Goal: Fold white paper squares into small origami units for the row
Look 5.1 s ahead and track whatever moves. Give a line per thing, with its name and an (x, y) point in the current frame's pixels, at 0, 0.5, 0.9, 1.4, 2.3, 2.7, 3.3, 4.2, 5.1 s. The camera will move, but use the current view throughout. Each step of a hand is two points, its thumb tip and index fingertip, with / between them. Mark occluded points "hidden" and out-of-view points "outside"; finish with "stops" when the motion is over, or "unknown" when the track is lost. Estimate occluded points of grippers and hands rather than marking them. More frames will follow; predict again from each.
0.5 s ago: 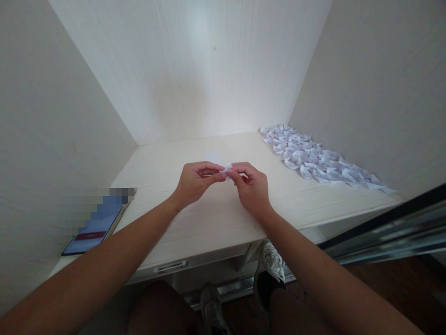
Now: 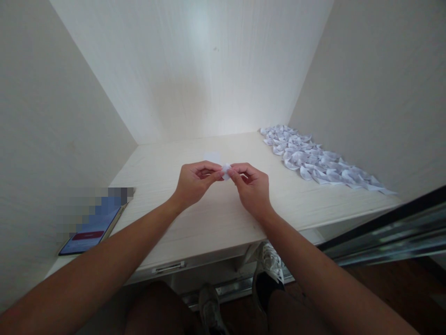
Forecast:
right hand: (227, 168)/(227, 172) (226, 169)/(230, 166) (225, 171)/(228, 167) (225, 171)/(226, 170) (220, 176)/(225, 172) (222, 183)/(226, 172) (228, 177)/(229, 175) (228, 176)/(228, 172) (223, 178)/(226, 183)

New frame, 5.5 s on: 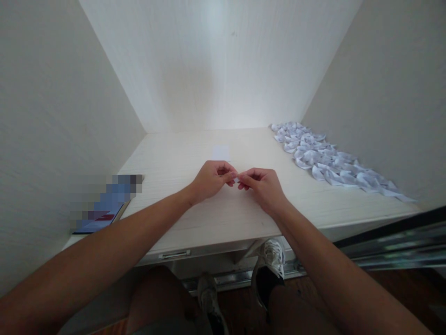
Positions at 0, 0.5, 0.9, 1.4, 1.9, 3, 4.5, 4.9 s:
small folded white origami unit: (236, 179) (239, 174) (239, 170) (241, 169) (239, 168) (235, 175) stops
left hand: (240, 174)/(236, 177) (240, 172)/(238, 168) (238, 165)/(236, 166) (240, 165)/(240, 165) (236, 168)/(239, 164) (234, 178)/(232, 171) (237, 182)/(235, 172) (241, 178)/(236, 172)
right hand: (236, 174)/(238, 181) (240, 171)/(243, 171) (242, 170)/(241, 168) (244, 167)/(245, 166) (244, 168)/(246, 165) (235, 177)/(238, 174) (234, 178)/(233, 178) (236, 176)/(234, 177)

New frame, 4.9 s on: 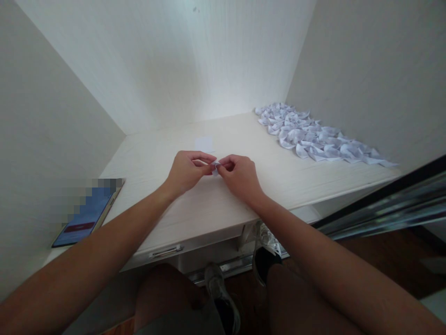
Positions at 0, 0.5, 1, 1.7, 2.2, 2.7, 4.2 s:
left hand: (221, 166)/(217, 161) (221, 165)/(215, 161) (219, 162)/(216, 160) (216, 158)/(218, 158) (214, 164)/(216, 164) stops

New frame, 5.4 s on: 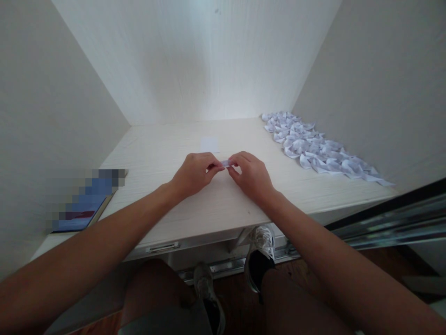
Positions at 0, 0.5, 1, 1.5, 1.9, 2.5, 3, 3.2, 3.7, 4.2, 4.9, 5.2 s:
small folded white origami unit: (226, 163) (227, 161) (227, 159) (226, 157) (226, 160) (225, 164) (230, 173) (240, 167) (261, 118) (258, 117) hidden hidden
left hand: (223, 166)/(221, 170) (222, 163)/(220, 167) (223, 161)/(221, 166) (224, 161)/(225, 164) (225, 162)/(226, 166) (225, 167)/(224, 170) (225, 174)/(225, 174) (225, 169)/(226, 164) (222, 169)/(225, 172) (226, 173)/(228, 176) (224, 169)/(225, 174) (223, 169)/(225, 173)
right hand: (230, 166)/(228, 166) (227, 163)/(227, 162) (230, 160)/(228, 163) (230, 159)/(225, 161) (233, 161)/(226, 165) (231, 166)/(227, 169) (232, 176)/(232, 178) (244, 174)/(245, 178) (257, 122)/(260, 118) (249, 112)/(250, 108) (208, 153)/(204, 134) (208, 154)/(205, 134)

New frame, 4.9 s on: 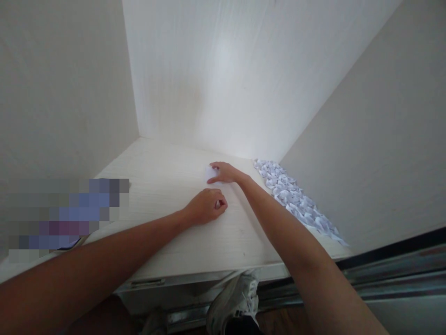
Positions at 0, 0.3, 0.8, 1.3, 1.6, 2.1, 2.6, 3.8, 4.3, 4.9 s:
thin stack of white paper squares: (212, 172) (212, 175) (213, 177) (221, 178) (221, 177) (222, 176) (222, 175) (223, 173) (227, 171) (229, 170)
left hand: (224, 204)/(224, 209) (224, 204)/(224, 208) (218, 185)/(215, 175) (214, 180)/(214, 180) (212, 180)/(213, 180) (215, 190)/(212, 167) (214, 188)/(211, 165) (221, 186)/(212, 167) (228, 181)/(223, 174) (225, 181)/(226, 185)
right hand: (208, 183)/(208, 164) (209, 183)/(209, 164) (213, 183)/(210, 174) (210, 185)/(223, 160) (216, 177)/(225, 163) (222, 177)/(224, 169) (231, 166)/(226, 165) (234, 168)/(229, 162) (224, 175)/(225, 160) (223, 176)/(223, 162)

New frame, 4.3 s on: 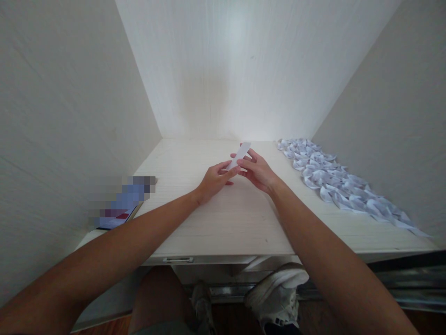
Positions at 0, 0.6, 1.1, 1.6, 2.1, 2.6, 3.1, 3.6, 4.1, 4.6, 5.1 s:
thin stack of white paper squares: (239, 156) (241, 155) (239, 157) (238, 160) (240, 159) (238, 160) (244, 160) (245, 167) (240, 172) (236, 180) (236, 180)
single white paper square: hidden hidden hidden hidden hidden hidden (227, 156) (226, 154) (226, 153) (238, 159) (239, 159)
left hand: (241, 167)/(238, 161) (238, 167)/(242, 171) (238, 168)/(241, 173) (241, 172)/(241, 172) (240, 172)/(240, 170) (236, 170)/(234, 162) (222, 161)/(216, 155) (221, 160)/(216, 156) (223, 159)/(218, 157) (232, 166)/(227, 163) (231, 169)/(228, 163)
right hand: (236, 161)/(238, 145) (236, 163)/(236, 148) (236, 162)/(236, 150) (236, 159)/(235, 160) (236, 161)/(236, 160) (232, 162)/(232, 162) (241, 162)/(238, 158) (245, 159)/(241, 157) (242, 162)/(248, 154) (237, 159)/(239, 153) (238, 158)/(242, 153)

